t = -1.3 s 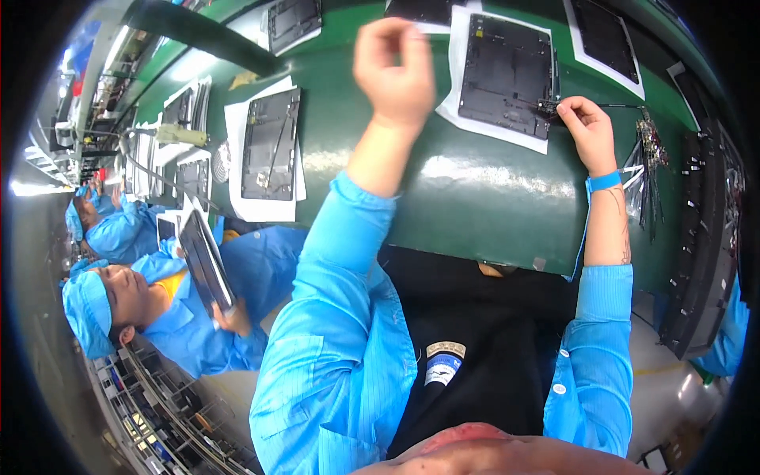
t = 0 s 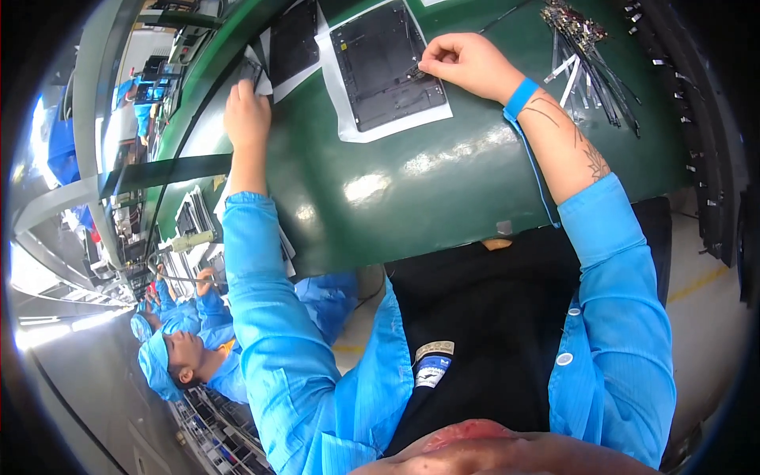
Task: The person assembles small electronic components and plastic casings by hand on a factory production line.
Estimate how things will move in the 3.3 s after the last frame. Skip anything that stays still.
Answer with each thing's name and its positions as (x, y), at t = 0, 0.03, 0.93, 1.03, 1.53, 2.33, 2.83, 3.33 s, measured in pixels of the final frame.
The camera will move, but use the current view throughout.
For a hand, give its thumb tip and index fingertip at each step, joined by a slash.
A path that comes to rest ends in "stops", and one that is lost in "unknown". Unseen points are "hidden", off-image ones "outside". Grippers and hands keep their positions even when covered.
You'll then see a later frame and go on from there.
black plastic casing with white sheet: (247, 71) (246, 69) (278, 59) (279, 57) (277, 49) (245, 55) (297, 132) (304, 141)
black plastic casing with white sheet: (293, 40) (293, 40) (293, 40) (293, 40) hidden hidden (341, 116) (332, 96)
left hand: (258, 96)/(252, 88) (255, 93)/(248, 85) (269, 79)/(250, 102) (274, 77)/(252, 94) (265, 62)/(271, 63) (247, 68)/(249, 66) (282, 152)/(285, 145) (406, 61)/(392, 43)
right hand: (424, 67)/(428, 67) (423, 67)/(428, 67) (419, 70)/(426, 71) (418, 71)/(426, 71) (422, 67)/(426, 63) (422, 64)/(426, 63) (442, 31)/(444, 37) (441, 43)/(441, 47)

